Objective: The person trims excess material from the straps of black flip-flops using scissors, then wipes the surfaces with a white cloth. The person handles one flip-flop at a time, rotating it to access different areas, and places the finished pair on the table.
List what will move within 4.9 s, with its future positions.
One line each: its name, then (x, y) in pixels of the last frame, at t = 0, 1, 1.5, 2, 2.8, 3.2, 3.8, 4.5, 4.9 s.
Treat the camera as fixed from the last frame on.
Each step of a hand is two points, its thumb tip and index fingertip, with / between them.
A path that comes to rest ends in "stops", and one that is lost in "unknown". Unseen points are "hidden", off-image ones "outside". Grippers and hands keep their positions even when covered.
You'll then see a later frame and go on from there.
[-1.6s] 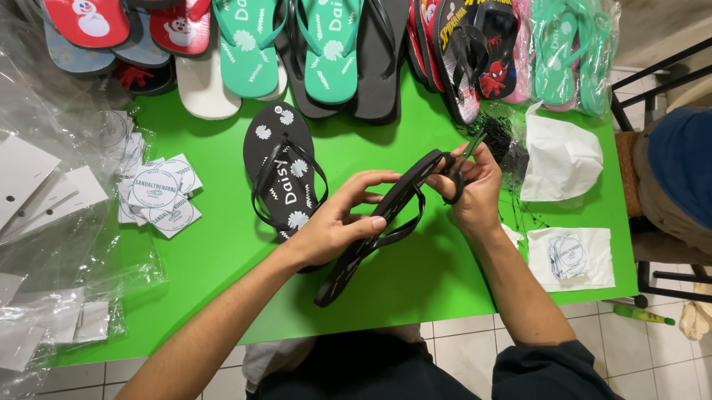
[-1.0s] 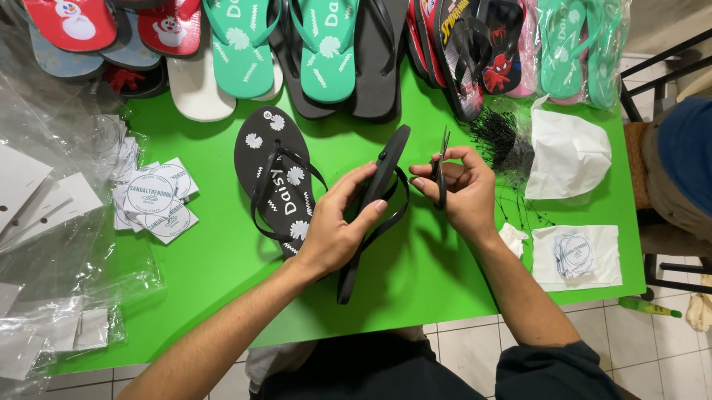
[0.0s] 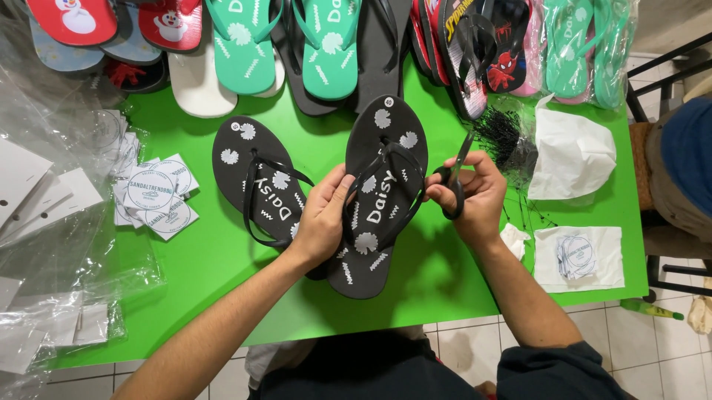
black Daisy flip-flop: (377, 196) (372, 192) (371, 184) (383, 173) stops
black-handled scissors: (454, 178) (416, 215) (417, 217) (442, 197) (440, 197) (440, 198) (434, 202) (447, 194) (445, 193)
left hand: (350, 175)/(371, 154) (339, 176)/(360, 156) (330, 180)/(355, 167) (390, 228)/(378, 193) (365, 222)/(376, 172) (365, 223)/(376, 175) (367, 220)/(377, 175) (373, 211)/(386, 179) (376, 212)/(379, 180)
right hand: (426, 190)/(448, 164) (388, 228)/(429, 165) (388, 226)/(426, 164) (409, 209)/(454, 158) (414, 210)/(448, 161) (411, 213)/(444, 163) (404, 215)/(438, 164) (419, 208)/(447, 161) (414, 211)/(447, 159)

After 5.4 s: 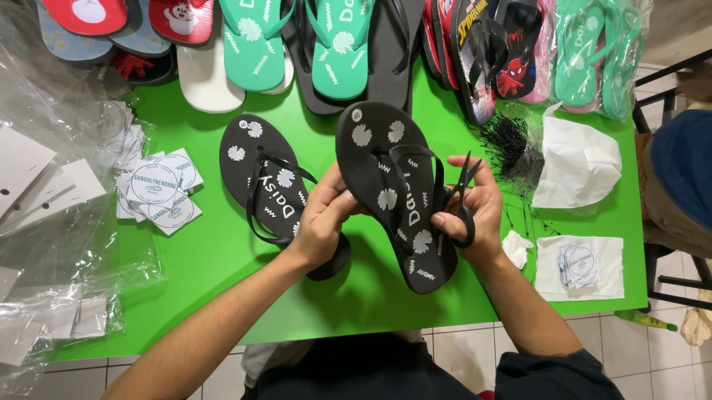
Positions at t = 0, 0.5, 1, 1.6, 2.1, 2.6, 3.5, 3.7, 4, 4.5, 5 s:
black Daisy flip-flop: (398, 193) (385, 213) (383, 212) (387, 209) (386, 212) (391, 206) (350, 167) (334, 165) (336, 161) (347, 158) (360, 169)
black-handled scissors: (462, 197) (438, 214) (439, 213) (443, 215) (434, 221) (450, 201) (441, 183) (443, 179) (423, 175) (429, 179) (429, 179)
left hand: (352, 194)/(372, 163) (339, 183)/(362, 170) (336, 192)/(363, 185) (356, 183)/(350, 174) (360, 170)/(352, 167) (354, 175)/(303, 117) (328, 185)/(325, 146) (311, 178)/(310, 135) (310, 169)/(315, 128) (306, 164)/(319, 132) (313, 168)/(353, 142)
right hand: (427, 216)/(450, 158) (416, 233)/(431, 174) (417, 232)/(433, 172) (422, 226)/(444, 170) (412, 231)/(430, 185) (430, 217)/(446, 169) (423, 192)/(443, 173) (422, 188)/(453, 176) (419, 191)/(429, 174) (522, 215)/(521, 196) (508, 257)/(515, 233)

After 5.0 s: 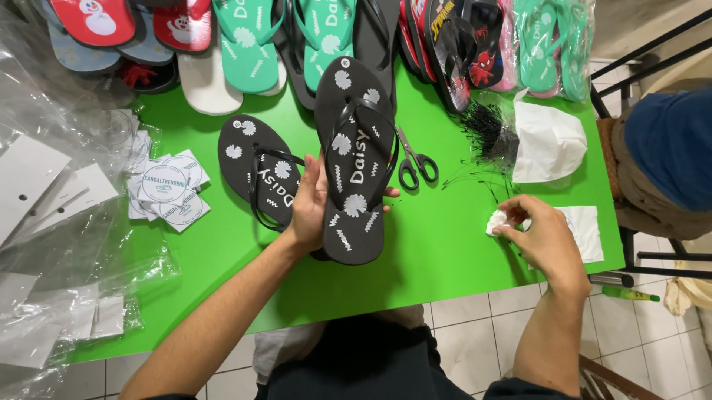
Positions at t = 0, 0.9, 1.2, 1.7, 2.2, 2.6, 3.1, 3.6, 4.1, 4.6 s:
black Daisy flip-flop: (355, 159) (361, 167) (366, 166) (366, 164) (365, 165) (359, 164) (369, 186) (373, 184) (374, 187) (369, 190)
small crumpled white cloth: (497, 223) (439, 190) (383, 163) (363, 192) (358, 219) (403, 206) (403, 154) (422, 150) (426, 137) (409, 153)
left hand: (312, 161)/(346, 135) (340, 168)/(374, 158) (342, 173)/(375, 172) (343, 168)/(375, 177) (337, 154)/(376, 162) (336, 159)/(373, 163) (367, 183)/(380, 187) (361, 180)/(388, 180) (374, 185)/(391, 165) (356, 185)/(384, 169)
right hand: (497, 234)/(501, 211) (443, 193)/(454, 190) (389, 150)/(385, 149) (369, 191)/(363, 196) (362, 232)/(354, 228) (404, 207)/(391, 212) (398, 156)/(389, 135) (422, 148)/(414, 133) (417, 144)/(411, 121) (408, 158)/(397, 143)

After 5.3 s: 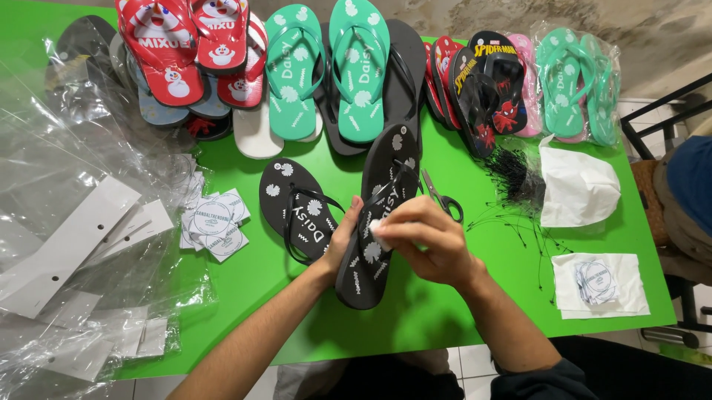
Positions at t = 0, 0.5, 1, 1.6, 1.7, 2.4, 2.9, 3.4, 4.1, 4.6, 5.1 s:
black Daisy flip-flop: (378, 213) (374, 209) (385, 213) (379, 221) (377, 221) (376, 221) (368, 217) (377, 223) (369, 225) (381, 239) (381, 248)
small crumpled white cloth: (377, 231) (366, 225) (374, 249) (435, 169) (431, 172) (424, 188) (390, 216) (419, 189) (416, 202) (444, 174) (446, 183)
left hand: (357, 192)/(400, 205) (354, 190)/(394, 199) (362, 183)/(408, 205) (367, 202)/(386, 204) (364, 202)/(381, 202) (358, 204)/(389, 214) (353, 184)/(399, 204) (359, 203)/(387, 211) (355, 201)/(388, 213) (374, 210)/(386, 226) (384, 192)/(398, 207)
right hand: (383, 234)/(376, 234) (375, 228)/(368, 232) (376, 250)/(373, 248) (435, 176)/(438, 156) (428, 181)/(429, 161) (423, 199)/(430, 191) (389, 222)/(413, 187) (412, 192)/(454, 168) (416, 206)/(438, 180) (437, 176)/(460, 180) (448, 184)/(460, 193)

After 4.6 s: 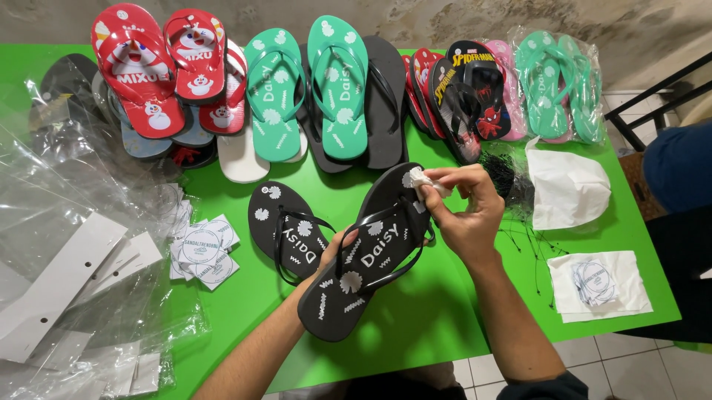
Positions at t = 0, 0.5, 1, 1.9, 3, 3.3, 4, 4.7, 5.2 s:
black Daisy flip-flop: (367, 250) (370, 258) (361, 262) (361, 249) (365, 238) (364, 237) (362, 233) (357, 227) (358, 222)
small crumpled white cloth: (424, 182) (426, 192) (418, 199) (411, 195) (353, 244) (367, 265) (358, 260) (344, 319) (348, 319)
left hand: (358, 222)/(371, 237) (370, 203)/(384, 216) (328, 213)/(339, 222) (370, 214)/(391, 227) (360, 208)/(378, 222) (358, 205)/(377, 219) (356, 198)/(372, 218) (355, 191)/(368, 212) (343, 199)/(368, 212)
right hand: (418, 184)/(440, 187) (428, 192)/(440, 200) (423, 199)/(426, 202) (418, 199)/(423, 197) (363, 249)/(357, 252) (368, 271)/(364, 263) (358, 262)/(349, 255) (354, 314)/(346, 326) (357, 314)/(352, 329)

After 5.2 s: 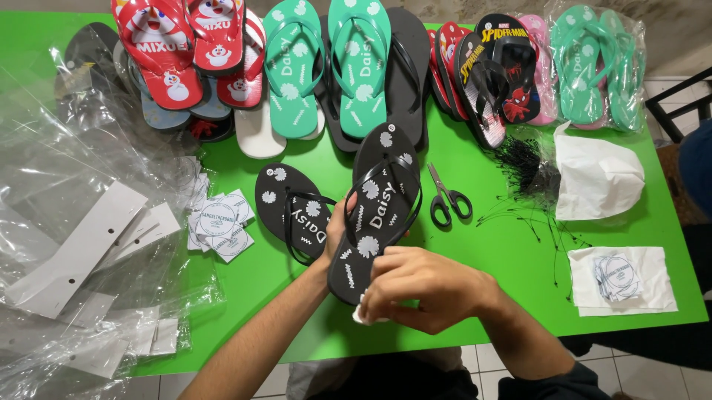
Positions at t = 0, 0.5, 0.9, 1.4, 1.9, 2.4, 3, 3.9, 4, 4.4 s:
black Daisy flip-flop: (376, 211) (392, 210) (390, 219) (367, 221) (346, 219) (381, 247) (369, 231) (382, 232) (381, 232) (374, 238)
small crumpled white cloth: (363, 314) (470, 177) (456, 183) (439, 195) (414, 207) (386, 260) (428, 194) (353, 278) (363, 260) (410, 197)
black Daisy flip-flop: (300, 222) (300, 222) (300, 222) (305, 222) (306, 217) (334, 217) (328, 215) stops
left hand: (361, 186)/(387, 201) (348, 191)/(395, 192) (405, 238)/(397, 211) (350, 195)/(394, 229) (356, 211)/(401, 221) (388, 252)/(390, 269) (386, 241)/(387, 261) (349, 257)/(360, 269) (346, 264)/(357, 275) (373, 254)/(390, 262)
right hand: (373, 309)/(367, 324) (466, 176)/(481, 172) (451, 180)/(465, 177) (439, 199)/(463, 188) (420, 215)/(427, 205) (390, 259)/(382, 262) (433, 195)/(434, 189) (369, 286)/(352, 285) (371, 278)/(363, 265) (416, 197)/(410, 193)

